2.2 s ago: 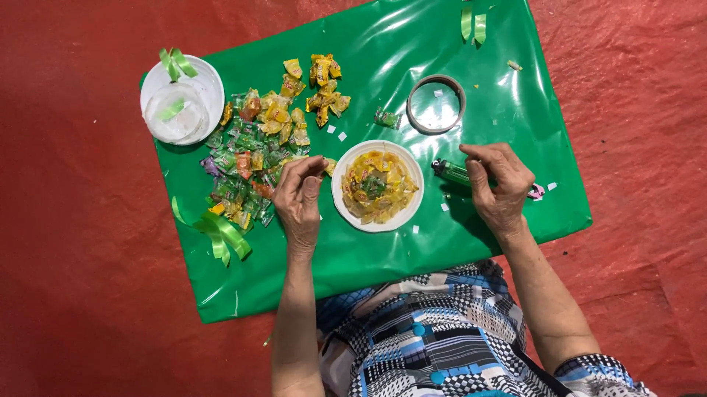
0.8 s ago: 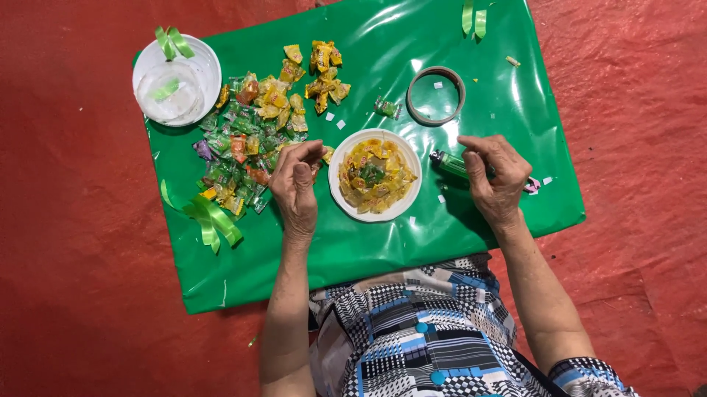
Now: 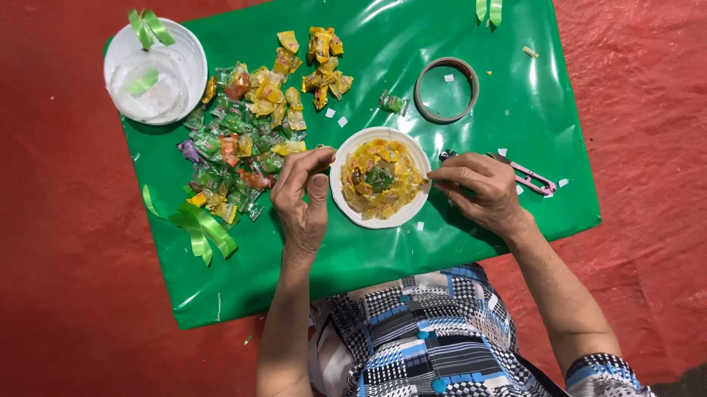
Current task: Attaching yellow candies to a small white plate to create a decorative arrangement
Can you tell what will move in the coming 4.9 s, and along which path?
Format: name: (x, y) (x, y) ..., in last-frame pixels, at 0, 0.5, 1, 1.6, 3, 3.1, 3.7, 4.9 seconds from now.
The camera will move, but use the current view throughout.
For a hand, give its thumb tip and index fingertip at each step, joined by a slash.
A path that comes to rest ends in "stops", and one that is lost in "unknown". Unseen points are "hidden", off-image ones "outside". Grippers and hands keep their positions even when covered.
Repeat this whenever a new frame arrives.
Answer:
left hand: (317, 172)/(329, 148) (323, 170)/(333, 150) (330, 167)/(339, 147) (327, 163)/(338, 145) (358, 167)/(371, 132) (357, 167)/(371, 133) (360, 161)/(373, 138) (367, 167)/(371, 161)
right hand: (434, 180)/(430, 173) (425, 178)/(423, 179) (413, 175)/(413, 175) (422, 175)/(421, 173) (390, 155)/(378, 147) (389, 155)/(377, 148) (392, 153)/(380, 146) (404, 150)/(377, 160)

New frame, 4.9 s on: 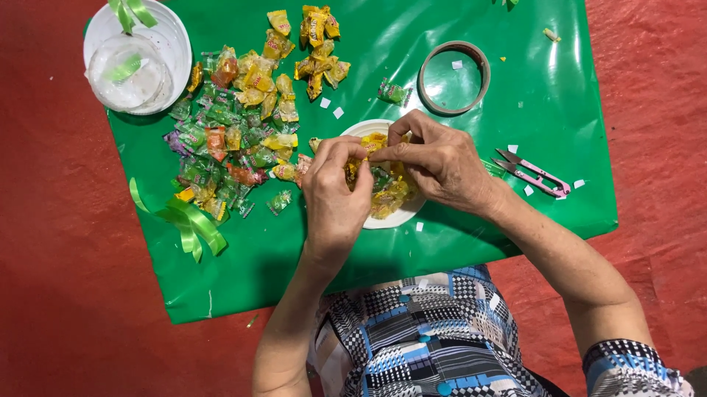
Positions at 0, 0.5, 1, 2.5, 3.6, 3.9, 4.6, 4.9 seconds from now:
left hand: (362, 164)/(366, 158) (356, 164)/(366, 159) (356, 162)/(367, 158) (328, 183)/(334, 168) (354, 174)/(350, 162) (352, 173)/(349, 163) (330, 150)/(335, 144) (330, 148)/(335, 142)
right hand: (402, 147)/(372, 158) (414, 132)/(387, 140) (431, 116)/(407, 123) (401, 133)/(398, 130) (382, 155)/(383, 143) (395, 136)/(393, 129) (380, 119)/(383, 118) (379, 120)/(381, 115)

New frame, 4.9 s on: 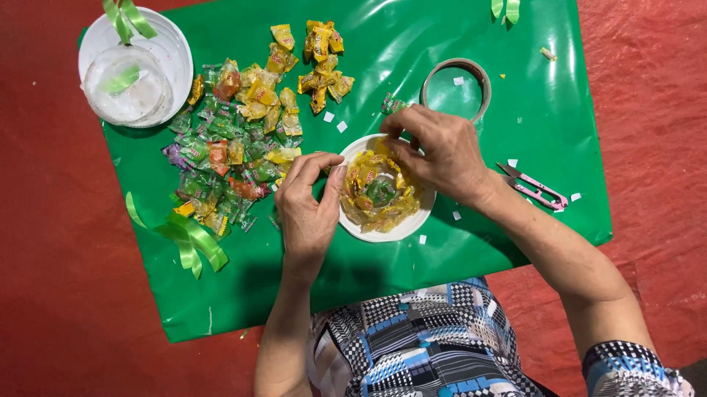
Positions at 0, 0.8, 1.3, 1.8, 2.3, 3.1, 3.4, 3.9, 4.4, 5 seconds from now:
left hand: (337, 165)/(342, 159) (394, 177)/(397, 163) (391, 177)/(395, 160) (386, 174)/(392, 151) (384, 169)/(389, 153) (384, 168)/(388, 146) (384, 169)/(389, 147) (385, 166)/(390, 148) (385, 164)/(393, 143) (384, 163)/(392, 142)
right hand: (384, 136)/(387, 131) (393, 141)/(394, 135) (390, 147)/(393, 144) (393, 140)/(393, 142) (389, 145)/(396, 144) (389, 135)/(395, 144) (398, 129)/(403, 138) (398, 129)/(400, 140) (402, 132)/(402, 135) (401, 154)/(401, 151)

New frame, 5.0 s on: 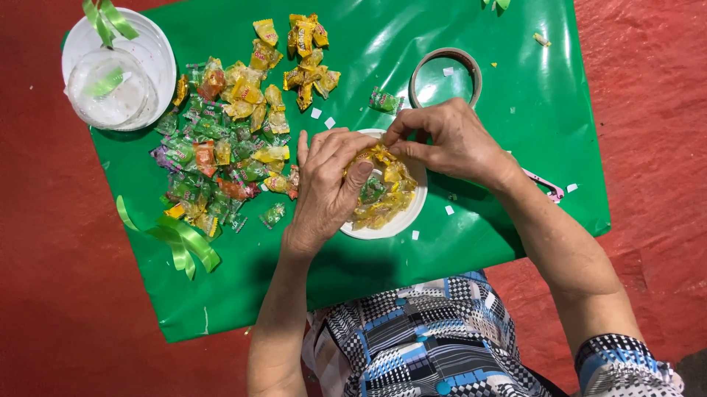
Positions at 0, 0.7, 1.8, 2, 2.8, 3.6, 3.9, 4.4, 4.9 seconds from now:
yellow wrapped candy: (247, 93) (247, 93) (247, 93) (244, 91) (256, 110) (398, 190) (407, 146) (397, 136) (432, 104)
left hand: (369, 160)/(379, 137) (363, 157)/(376, 138) (289, 119)/(267, 116) (291, 130)/(270, 114) (270, 122)/(239, 93) (403, 195)/(396, 149) (332, 150)/(319, 106) (308, 138)/(310, 120) (301, 134)/(304, 118)
right hand: (389, 149)/(389, 145) (387, 147)/(388, 139) (399, 125)/(395, 117) (398, 122)/(393, 117) (401, 122)/(399, 115) (410, 193)/(411, 173) (416, 145)/(421, 132) (408, 131)/(414, 122) (451, 97)/(456, 87)

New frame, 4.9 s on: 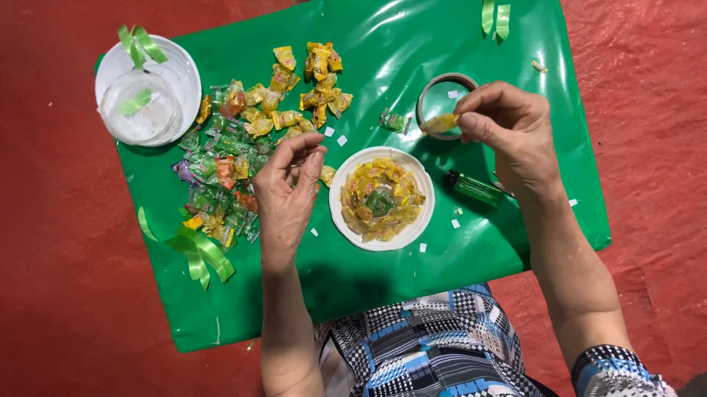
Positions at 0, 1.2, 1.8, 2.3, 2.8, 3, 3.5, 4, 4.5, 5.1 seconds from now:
yellow wrapped candy: (440, 124) (381, 161) hidden hidden (360, 172) (366, 172) stops
left hand: (319, 150)/(321, 135) (319, 146)/(338, 133) (314, 143)/(328, 133) (318, 144)/(330, 135) (321, 146)/(333, 139) (341, 158)/(342, 155) (355, 171)/(349, 170) (339, 159)/(343, 158) (262, 150)/(267, 146) (282, 134)/(275, 129)
right hand: (458, 118)/(462, 108) (384, 152)/(388, 151) (349, 173)/(339, 175) (355, 176)/(345, 176) (370, 154)/(355, 169) (404, 132)/(376, 149) (434, 130)/(416, 143) (429, 132)/(414, 142) (445, 117)/(430, 126) (441, 122)/(426, 132)

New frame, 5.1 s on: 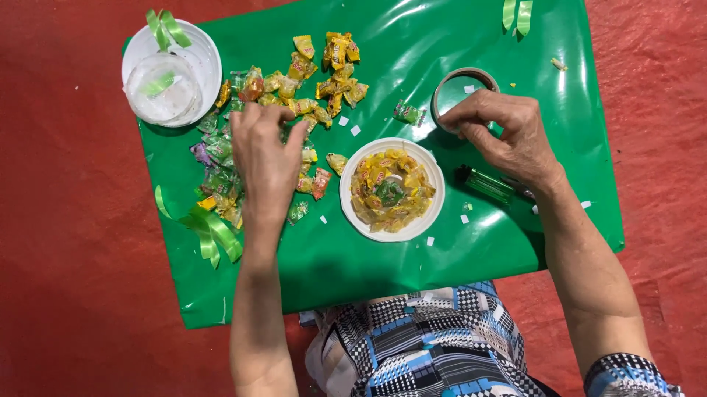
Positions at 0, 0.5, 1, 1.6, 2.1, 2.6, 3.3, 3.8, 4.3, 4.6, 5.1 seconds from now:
yellow wrapped candy: (307, 124) (307, 121) (311, 151) (332, 164) (416, 224) (404, 217) (350, 198) (353, 181) stops
left hand: (297, 122)/(291, 117) (309, 128)/(299, 123) (307, 157)/(311, 142) (331, 173)/(323, 142) (399, 227)/(419, 174) (396, 229)/(399, 195) (345, 208)/(348, 187) (344, 180)/(348, 162) (353, 182)/(355, 166) stops
right hand: (455, 116)/(440, 125) (451, 115)/(441, 126) (451, 119)/(442, 128) (452, 119)/(441, 119) (435, 233)/(422, 226) (413, 231)/(414, 219) (404, 192)/(399, 182) (460, 136)/(454, 137) stops

